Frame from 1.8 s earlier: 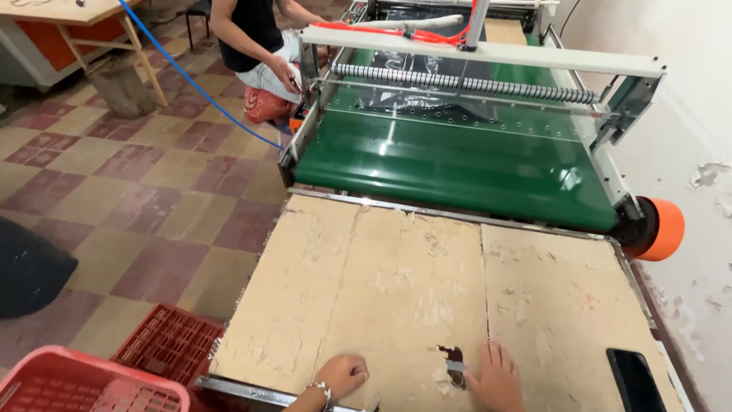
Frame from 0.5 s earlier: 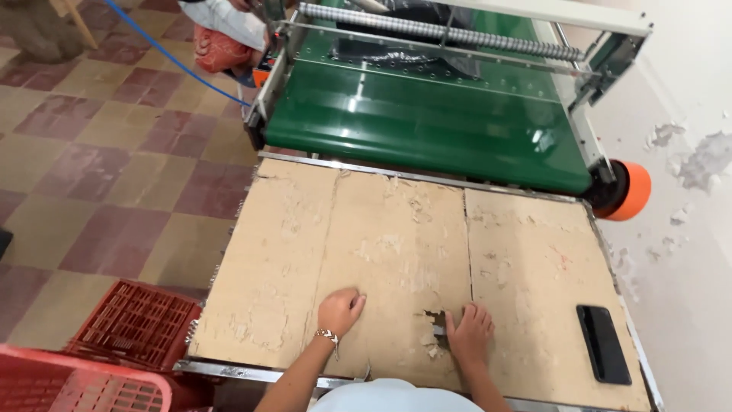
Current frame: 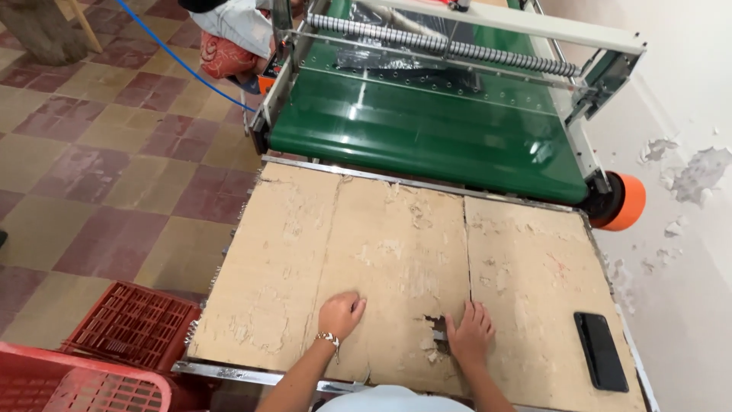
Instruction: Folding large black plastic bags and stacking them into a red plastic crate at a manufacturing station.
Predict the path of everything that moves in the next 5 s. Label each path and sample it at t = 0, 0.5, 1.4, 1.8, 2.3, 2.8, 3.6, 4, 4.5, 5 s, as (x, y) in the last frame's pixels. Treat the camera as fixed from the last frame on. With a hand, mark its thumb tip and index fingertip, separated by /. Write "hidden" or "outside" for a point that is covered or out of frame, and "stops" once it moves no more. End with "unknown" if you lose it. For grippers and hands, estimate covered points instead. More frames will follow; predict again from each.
large black plastic bag: (409, 55) (409, 55) (409, 55) (409, 55) (409, 55) (409, 55) (419, 174) (407, 218) (443, 283) (425, 244)
left hand: (362, 301)/(353, 311) (362, 299)/(353, 306) (363, 305)/(352, 308) (383, 269)/(373, 276) (380, 197)/(380, 203) (376, 169)/(381, 180) (352, 222)/(354, 227) (322, 268)/(330, 268) outside (260, 197)/(249, 194)
right hand: (447, 315)/(468, 301) (444, 309)/(467, 294) (434, 317)/(465, 297) (442, 273)/(450, 273) (454, 214)/(444, 218) (450, 192)/(434, 197) (526, 270)/(516, 272) (485, 292)/(488, 305) (572, 391)/(557, 356) (567, 283)/(577, 294)

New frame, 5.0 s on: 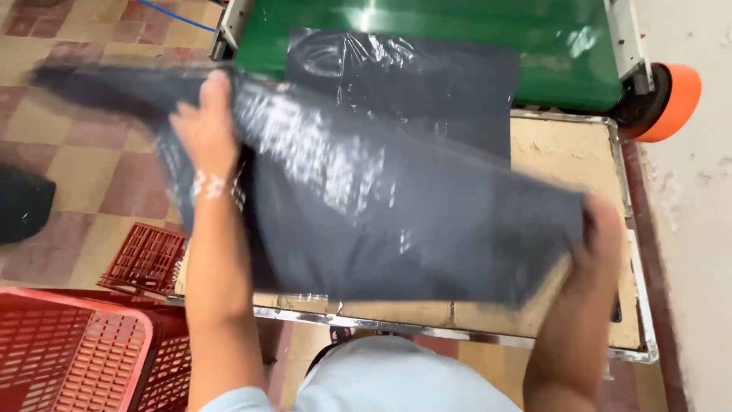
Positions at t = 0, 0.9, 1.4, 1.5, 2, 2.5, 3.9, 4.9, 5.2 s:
large black plastic bag: (377, 183) (382, 162) (347, 228) (341, 226) (354, 197) (380, 187) (378, 190) (363, 223) (366, 224)
left hand: (195, 142)/(186, 140) (247, 231)/(247, 243) (227, 305)/(227, 310) (232, 300)/(222, 295) (372, 246)/(366, 216) (382, 194)/(379, 178) (358, 171)/(350, 145) (248, 167)/(247, 160) (381, 200)/(378, 172)
right hand: (559, 215)/(570, 227) (517, 257)/(530, 250) (517, 332)/(527, 322) (508, 334)/(530, 322) (399, 237)/(407, 211) (479, 137)/(511, 126) (489, 120)/(512, 102) (513, 205)/(500, 206) (356, 196)/(367, 168)

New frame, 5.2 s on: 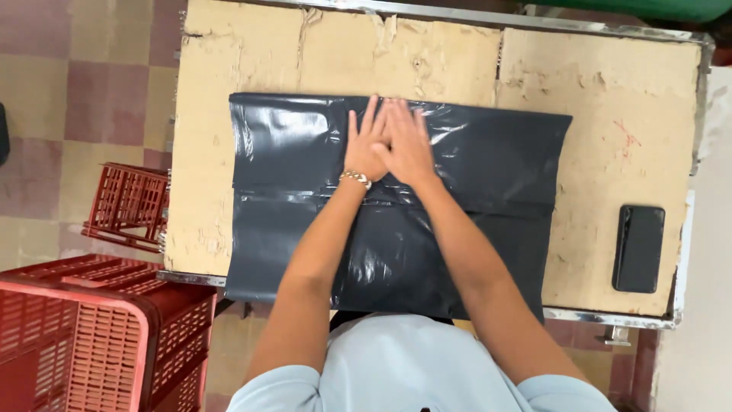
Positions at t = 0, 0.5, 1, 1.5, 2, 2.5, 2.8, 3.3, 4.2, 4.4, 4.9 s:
large black plastic bag: (395, 206) (405, 211) (406, 180) (398, 180) (404, 171) (405, 163) (403, 161) (402, 182) (487, 215) (485, 216) (482, 212)
left hand: (402, 145)/(398, 109) (274, 104)/(272, 94) (235, 145)/(235, 148) (297, 221)/(287, 195) (359, 191)/(344, 155) (404, 155)/(391, 110) (307, 146)/(270, 112) (327, 221)/(327, 224) (400, 195)/(394, 199) (395, 198)/(388, 204) (469, 156)/(448, 132)
right hand: (371, 144)/(386, 106) (522, 127)/(529, 117) (607, 150)/(608, 164) (514, 230)/(515, 206) (432, 202)/(454, 165) (407, 150)/(428, 109) (518, 149)/(555, 122) (353, 236)/(356, 200) (456, 263)/(461, 258) (462, 261)/(464, 261) (500, 228)/(508, 222)

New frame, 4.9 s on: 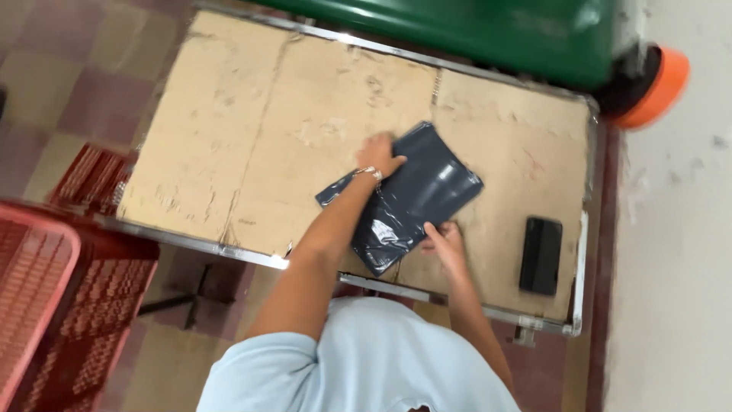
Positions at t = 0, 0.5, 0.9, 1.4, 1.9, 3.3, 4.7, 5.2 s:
large black plastic bag: (406, 197) (375, 201) outside outside (69, 297) (21, 289) stops
left hand: (406, 159)/(391, 138) (327, 215)/(325, 201) outside outside (21, 318)/(13, 322) (102, 239)/(100, 229) (283, 174)/(277, 177) (283, 174)/(277, 178)
right hand: (426, 222)/(437, 224) (410, 202)/(413, 176) (36, 223)/(25, 163) (22, 290)/(15, 271) (91, 280)/(90, 263) (317, 225)/(317, 223) (441, 230)/(451, 221) (441, 231)/(451, 221)

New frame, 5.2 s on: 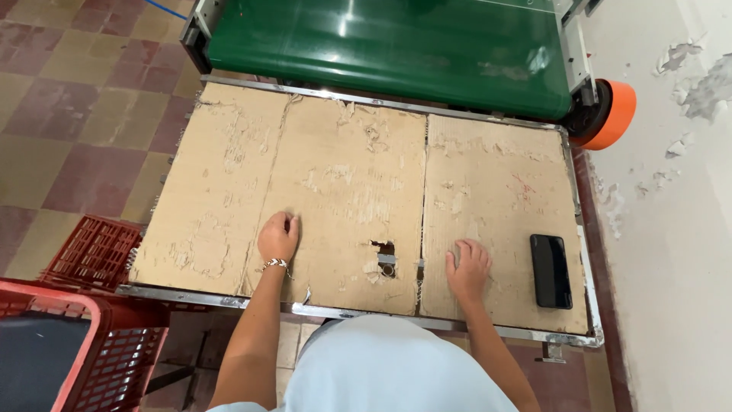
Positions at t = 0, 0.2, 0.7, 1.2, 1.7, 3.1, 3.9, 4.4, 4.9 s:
right hand: (451, 252)/(457, 243) (450, 252)/(457, 243) (450, 254)/(457, 244) (449, 254)/(456, 245) (450, 254)/(456, 245) (451, 254)/(459, 245) (451, 255)/(459, 246) (431, 249)/(437, 243) (431, 248)/(438, 242)

